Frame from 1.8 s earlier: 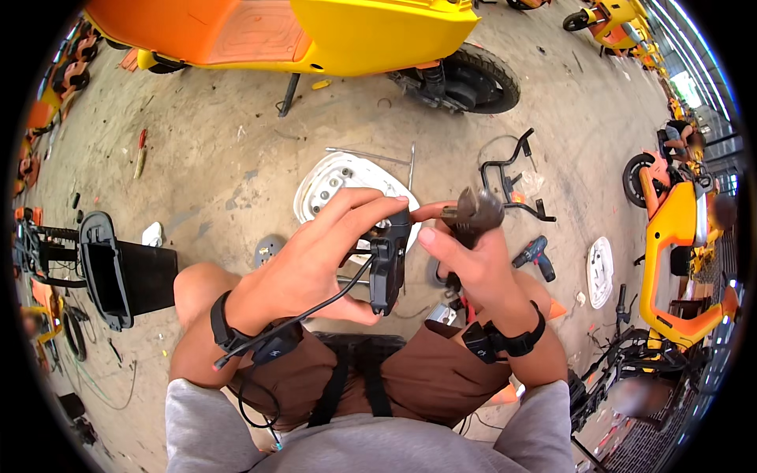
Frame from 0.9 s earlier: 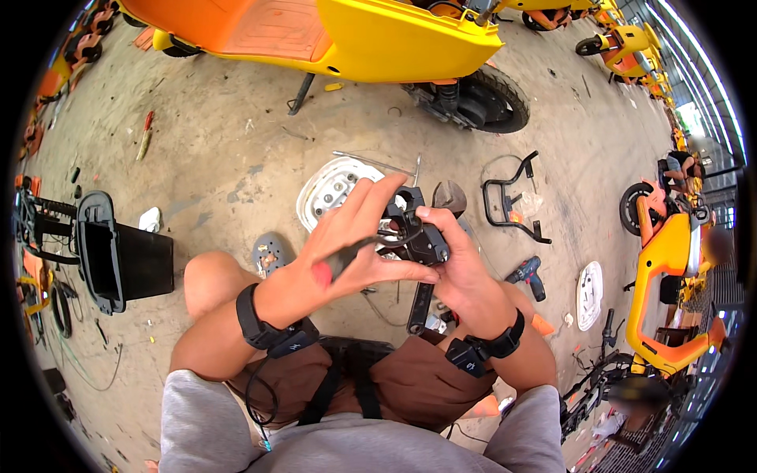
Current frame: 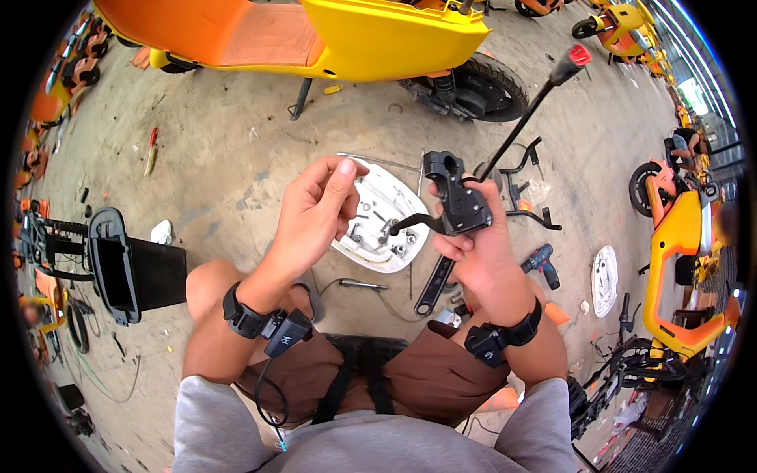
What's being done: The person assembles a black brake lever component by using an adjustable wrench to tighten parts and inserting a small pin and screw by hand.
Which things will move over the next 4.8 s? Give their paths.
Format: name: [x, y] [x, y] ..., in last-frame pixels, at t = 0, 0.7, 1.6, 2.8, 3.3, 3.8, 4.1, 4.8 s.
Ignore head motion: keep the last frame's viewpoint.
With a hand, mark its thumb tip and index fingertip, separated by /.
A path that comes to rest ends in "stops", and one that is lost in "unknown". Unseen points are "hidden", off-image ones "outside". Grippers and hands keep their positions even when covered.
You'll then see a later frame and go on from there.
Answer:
black brake lever assembly with cable: [457, 199] [514, 204] [456, 204] [369, 328] [375, 315] stops
adjustable wrench with black handle: [451, 254] [499, 260] [449, 277] [388, 362] [393, 338] [404, 332] stops
thin metal screw: hidden hidden [362, 283] [342, 343] [345, 326] [355, 323] [353, 325] [354, 319]
left hand: [346, 162]/[364, 176] [349, 235]/[344, 233] [346, 286]/[351, 287] [330, 351]/[335, 339] [332, 333]/[335, 321] [342, 330]/[346, 319] [344, 331]/[348, 320] [352, 326]/[358, 315]
right hand: [475, 175]/[441, 185] [529, 193]/[506, 198] [471, 177]/[440, 198] [375, 311]/[349, 322] [379, 299]/[357, 296] [385, 303]/[369, 297] [385, 308]/[373, 298] [386, 303]/[374, 303]

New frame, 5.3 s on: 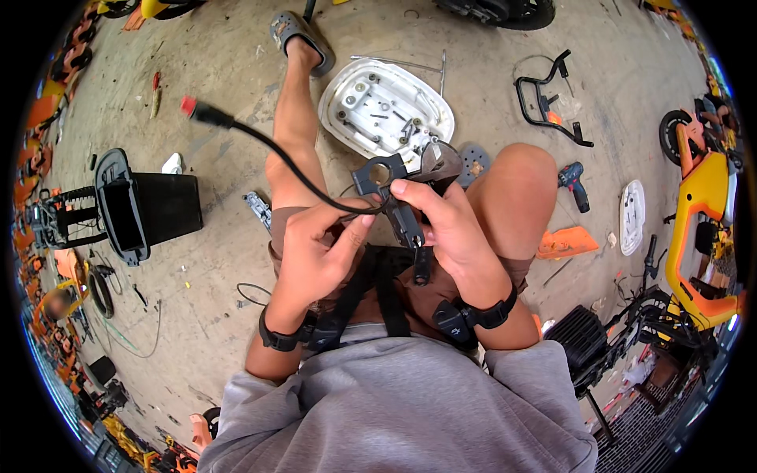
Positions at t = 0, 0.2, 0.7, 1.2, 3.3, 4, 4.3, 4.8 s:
black brake lever assembly with cable: [394, 205] [389, 209] [396, 205] [408, 209] [395, 216] [396, 216] [395, 213] [364, 203]
adjustable wrench with black handle: [429, 215] [427, 217] [427, 231] [419, 231] [405, 236] [404, 236] [413, 231] [421, 213]
small metal pin: hidden hidden hidden hidden [349, 245] [349, 251] [344, 242] [322, 249]
left hand: [366, 215]/[371, 203] [362, 219]/[369, 215] [372, 219]/[369, 211] [368, 234]/[366, 227] [369, 227]/[363, 209] [370, 228]/[365, 209] [366, 228]/[357, 207] [359, 254]/[349, 200]
right hand: [399, 186]/[387, 188] [392, 187]/[386, 188] [397, 182]/[401, 195] [410, 175]/[385, 191] [405, 187]/[382, 200] [403, 187]/[375, 200] [395, 186]/[382, 202] [395, 180]/[377, 200]

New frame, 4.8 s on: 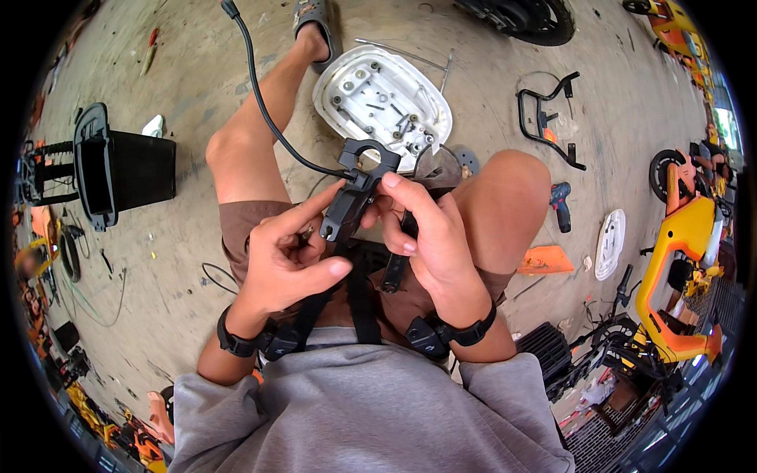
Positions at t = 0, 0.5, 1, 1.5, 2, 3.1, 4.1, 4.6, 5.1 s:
black brake lever assembly with cable: [354, 195] [337, 189] [328, 187] [334, 179] [309, 178] [378, 56] [376, 56] [380, 58] [379, 64]
adjustable wrench with black handle: [415, 215] [409, 216] [403, 216] [407, 208] [428, 205] [474, 95] [470, 109] [479, 117] [480, 124]
small metal pin: [300, 240] hidden hidden hidden hidden hidden [334, 120] [333, 116] [329, 113]
left hand: [341, 251]/[337, 189] [318, 213]/[329, 206] [309, 194]/[325, 202] [313, 192]/[328, 193] [276, 170]/[301, 194] [378, 80]/[367, 59] [378, 82]/[365, 56] [380, 82]/[371, 70] [378, 81]/[367, 78]
right hand: [393, 175]/[367, 193] [380, 201]/[364, 202] [370, 202]/[355, 195] [362, 190]/[354, 190] [385, 239]/[394, 173] [417, 121]/[454, 61] [427, 127]/[453, 70] [422, 130]/[452, 76] [432, 130]/[445, 82]

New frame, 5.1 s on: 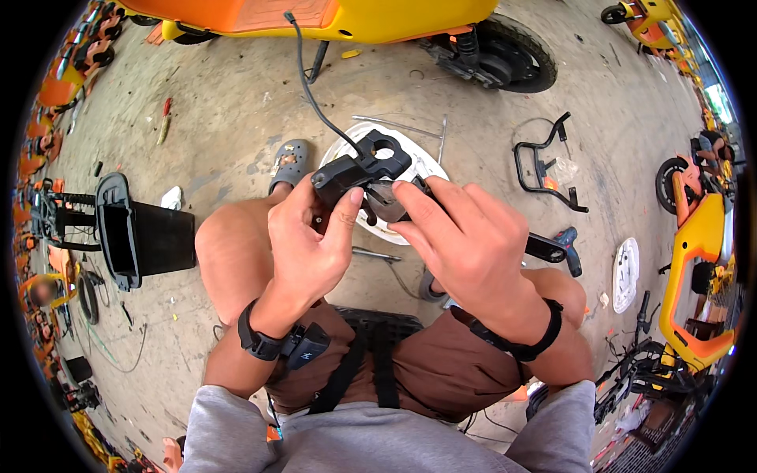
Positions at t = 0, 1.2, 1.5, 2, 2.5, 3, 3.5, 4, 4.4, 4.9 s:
adjustable wrench with black handle: [450, 218] [432, 220] [437, 220] [454, 222] [432, 214] stops
left hand: [357, 188]/[349, 183] [351, 197]/[339, 162] [353, 198]/[341, 167] [353, 186]/[344, 180] [349, 187]/[336, 158] [351, 188]/[337, 154] [342, 170]/[354, 171] [346, 175]/[352, 192] [352, 187]/[343, 161] [354, 191]/[339, 162]
right hand: [409, 226]/[411, 187] [392, 235]/[403, 190] [395, 242]/[408, 190] [417, 217]/[401, 190] [399, 230]/[407, 185] [396, 230]/[401, 184] [392, 232]/[400, 182] stops

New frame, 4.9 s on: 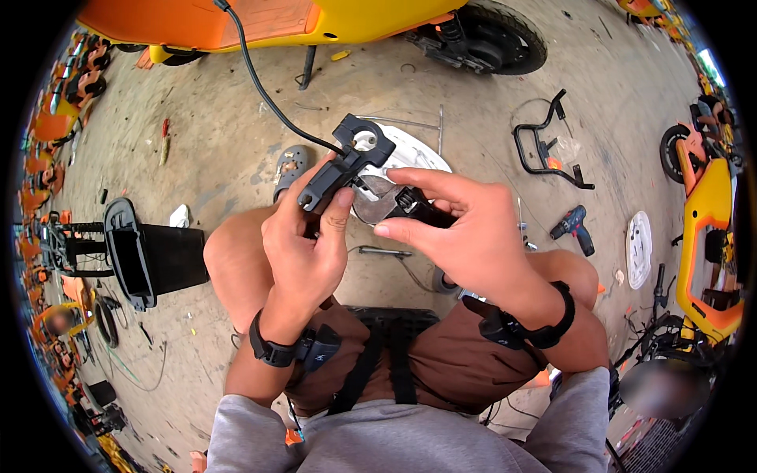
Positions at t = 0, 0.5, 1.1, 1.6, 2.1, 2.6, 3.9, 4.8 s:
black brake lever assembly with cable: [343, 167] [345, 169] [328, 163] [328, 172] [324, 182] [324, 178] [327, 177] [332, 171]
adjustable wrench with black handle: [423, 209] [438, 213] [421, 207] [405, 215] [409, 220] [409, 222] [410, 222] [408, 240]
thin metal screw: [362, 184] hidden hidden [352, 191] [350, 199] [346, 199] [349, 197] hidden
left hand: [346, 192]/[330, 165] [343, 186]/[335, 181] [329, 182]/[322, 173] [331, 194]/[316, 170] [325, 204]/[307, 177] [324, 203]/[305, 176] [327, 203]/[308, 173] [334, 183]/[327, 187]
right hand: [387, 230]/[396, 176] [406, 220]/[396, 189] [398, 225]/[397, 168] [389, 228]/[380, 183] [393, 239]/[377, 190] [389, 241]/[378, 186] [390, 241]/[381, 189] [394, 197]/[367, 212]

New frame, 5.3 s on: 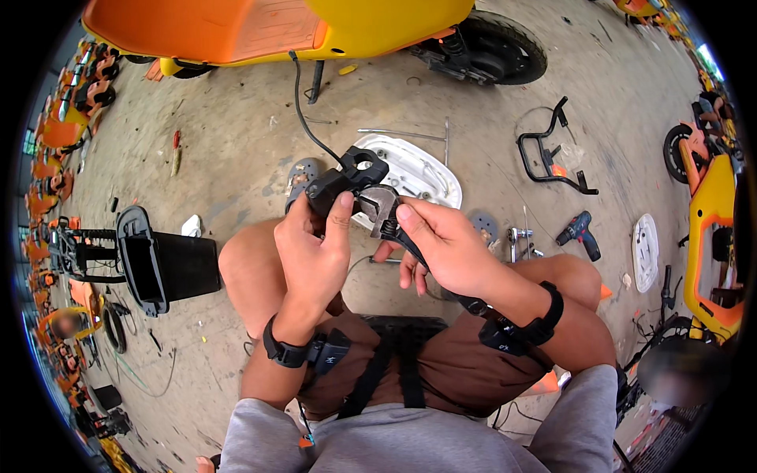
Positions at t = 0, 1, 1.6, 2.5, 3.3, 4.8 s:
black brake lever assembly with cable: [345, 181] [346, 182] [345, 186] [368, 189] [366, 188] [365, 184]
adjustable wrench with black handle: [416, 250] [404, 247] [414, 240] [438, 220] stops
left hand: [347, 193]/[340, 192] [346, 197]/[340, 193] [343, 203]/[336, 198] [369, 210]/[354, 181] [368, 210]/[350, 180] [366, 207]/[348, 178]
right hand: [404, 206]/[379, 221] [393, 216]/[374, 223] [387, 239]/[394, 198] [389, 202]/[396, 215] [385, 203]/[386, 214] [387, 204]/[387, 209]

